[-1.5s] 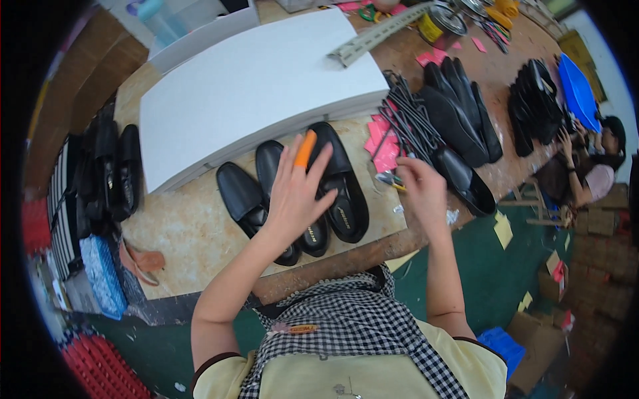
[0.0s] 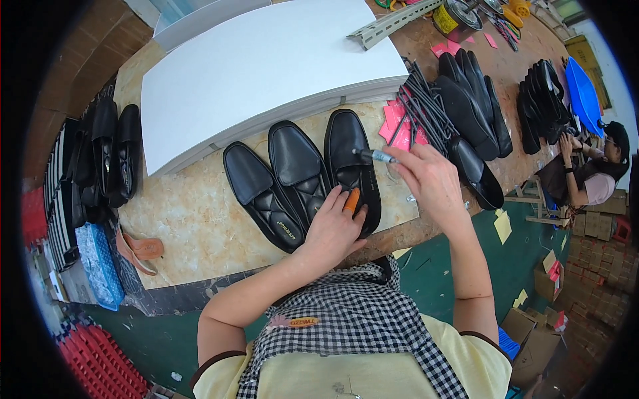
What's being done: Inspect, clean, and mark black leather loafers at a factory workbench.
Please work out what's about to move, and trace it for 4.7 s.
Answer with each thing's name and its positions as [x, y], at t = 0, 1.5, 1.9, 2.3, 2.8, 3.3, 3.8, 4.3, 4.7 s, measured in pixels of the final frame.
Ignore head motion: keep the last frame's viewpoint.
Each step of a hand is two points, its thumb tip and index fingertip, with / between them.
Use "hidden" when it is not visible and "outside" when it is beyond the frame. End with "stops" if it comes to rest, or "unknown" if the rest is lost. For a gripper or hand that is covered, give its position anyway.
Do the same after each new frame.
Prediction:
black leather loafer: [262, 197] [262, 197] [262, 197] [262, 197] [260, 199] [260, 201] [240, 175] [257, 191] [244, 211]
gray marker pen: [377, 156] [428, 170] stops
white tissue paper sheet: [270, 72] [319, 210] [313, 192] [308, 175] stops
white tissue paper sheet: hidden [248, 74] [248, 74] [268, 57] [310, 209] [263, 171] [258, 180] [255, 186] [250, 177]
left hand: [361, 239]/[360, 207] [295, 178]/[293, 133] [303, 178]/[287, 123] [257, 71]/[241, 43] [291, 218]/[292, 206] [231, 181]/[222, 146] [228, 172]/[225, 140] [246, 205]/[219, 180] [228, 229]/[253, 212]
right hand: [397, 167]/[392, 151] [329, 206]/[318, 188] [320, 171]/[313, 137] [339, 186]/[336, 154] [335, 189]/[314, 187] [259, 199]/[266, 170] [243, 191]/[247, 181] [319, 178]/[319, 154] [442, 161]/[448, 160]

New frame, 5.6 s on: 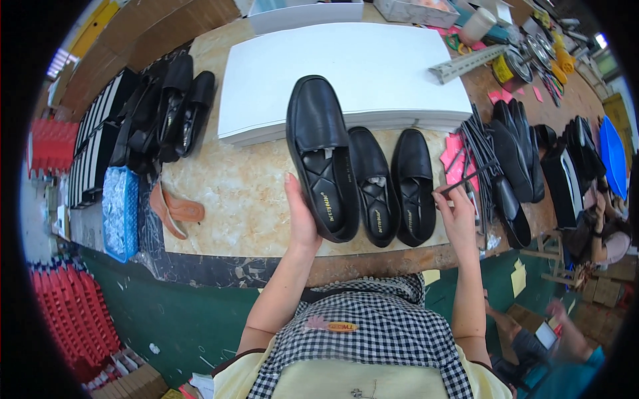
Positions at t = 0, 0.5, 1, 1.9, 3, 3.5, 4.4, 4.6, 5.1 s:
black leather loafer: [321, 158] [312, 152] [324, 164] [265, 192] stops
black leather loafer: [373, 186] [373, 186] [373, 186] [373, 186] [315, 156] [342, 168] [321, 191] [304, 188] [304, 188]
black leather loafer: [413, 187] [413, 187] [413, 187] [413, 187] [413, 187] [413, 187] [413, 187] [413, 187] [370, 163]
thin black plastic rod: [464, 180] [347, 181] [351, 179] hidden hidden hidden hidden hidden hidden
thin black plastic rod: hidden hidden hidden [484, 200] [390, 213] [367, 189] hidden hidden hidden
thin black plastic rod: hidden hidden hidden hidden hidden hidden hidden [469, 205] [446, 187]
left hand: [280, 173]/[326, 165] [278, 179]/[315, 165] [292, 188]/[328, 177] [250, 202]/[237, 189] [283, 172]/[320, 159] [309, 188]/[339, 174] [306, 202]/[298, 186] [375, 206]/[362, 174] [341, 178]/[363, 182]
right hand: [442, 192]/[440, 189] [364, 222]/[356, 192] [355, 201]/[351, 179] [480, 210]/[485, 209] [407, 247]/[407, 224] [381, 213]/[377, 195] [464, 206]/[465, 201] [474, 225]/[480, 225] [453, 234]/[457, 211]

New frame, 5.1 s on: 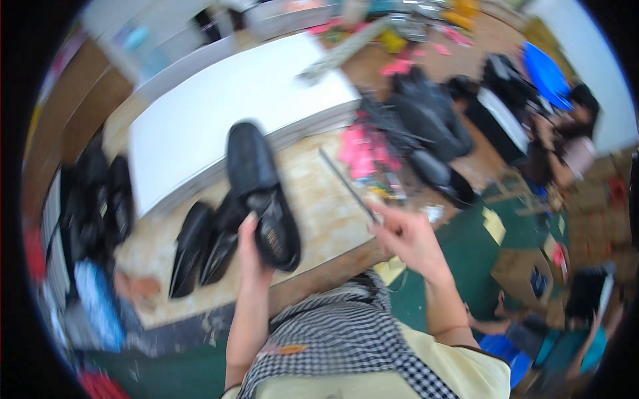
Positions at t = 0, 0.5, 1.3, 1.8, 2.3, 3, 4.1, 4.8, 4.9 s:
black leather loafer: [191, 248] [191, 248] [191, 248] [185, 252] [54, 168] [75, 196] stops
black leather loafer: [223, 237] [223, 237] [223, 237] [229, 227] [68, 168] hidden [83, 224] stops
black leather loafer: [262, 195] [231, 201] [275, 222] [250, 260] [250, 260] [182, 281] [118, 294] stops
black leather loafer: [421, 128] [421, 128] [421, 128] [421, 128] [421, 128] [421, 128] [421, 128] [245, 268] [246, 238]
black leather loafer: [409, 93] [409, 93] [409, 93] [409, 93] [409, 93] [409, 93] [409, 93] [221, 239] [184, 273]
black leather loafer: hidden hidden hidden hidden hidden [419, 95] [306, 225] stops
thin black plastic rod: [348, 186] [266, 227] hidden hidden hidden hidden hidden hidden hidden
left hand: [246, 217]/[271, 210] [207, 225]/[225, 210] [268, 247]/[262, 234] [233, 260]/[220, 244] [54, 203]/[46, 196] [214, 299]/[192, 249] [250, 250]/[213, 229] [202, 259]/[193, 241] [182, 282]/[174, 267]
right hand: [373, 229]/[370, 204] [283, 247]/[277, 229] [300, 256]/[289, 241] [330, 237]/[320, 223] [359, 224]/[352, 207] [426, 114]/[431, 109] [327, 219]/[330, 194] [364, 201]/[363, 187] [391, 193]/[391, 184]

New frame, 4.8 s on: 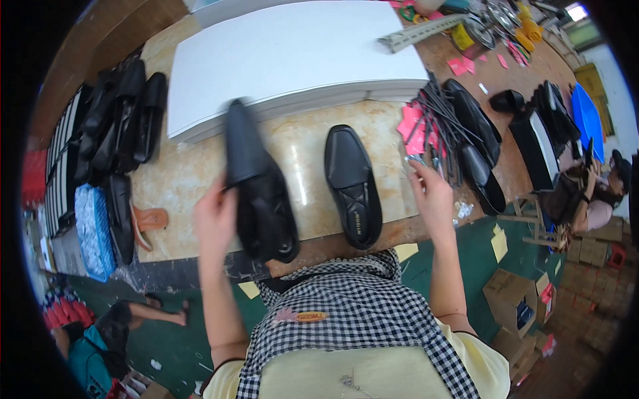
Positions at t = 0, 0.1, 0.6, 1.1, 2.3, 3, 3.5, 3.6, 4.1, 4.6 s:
black leather loafer: [277, 214] [286, 182] stops
black leather loafer: [253, 180] [201, 208] [246, 197] stops
black leather loafer: [352, 187] [352, 187] [352, 187] [347, 185] [345, 182] [353, 191] [346, 182] [359, 175] stops
gray marker pen: [439, 170] [439, 170] [439, 170] [431, 151] [341, 153] [293, 140] [340, 133] [405, 134] [436, 164] [436, 164]
left hand: [226, 196]/[220, 175] [195, 217]/[189, 199] [325, 218]/[333, 190] [374, 255]/[370, 203] [375, 248]/[369, 197] [379, 248]/[363, 199] [376, 249]/[365, 197] [362, 246]/[351, 195] [256, 187]/[239, 162] [319, 92]/[311, 78]
right hand: [409, 178]/[411, 164] [434, 178]/[436, 170] [447, 178]/[452, 168] [433, 161]/[436, 150] [351, 163]/[351, 145] [303, 149]/[301, 136] [355, 142]/[355, 128] [413, 149]/[414, 132] [391, 197]/[392, 178] [403, 191]/[412, 160]

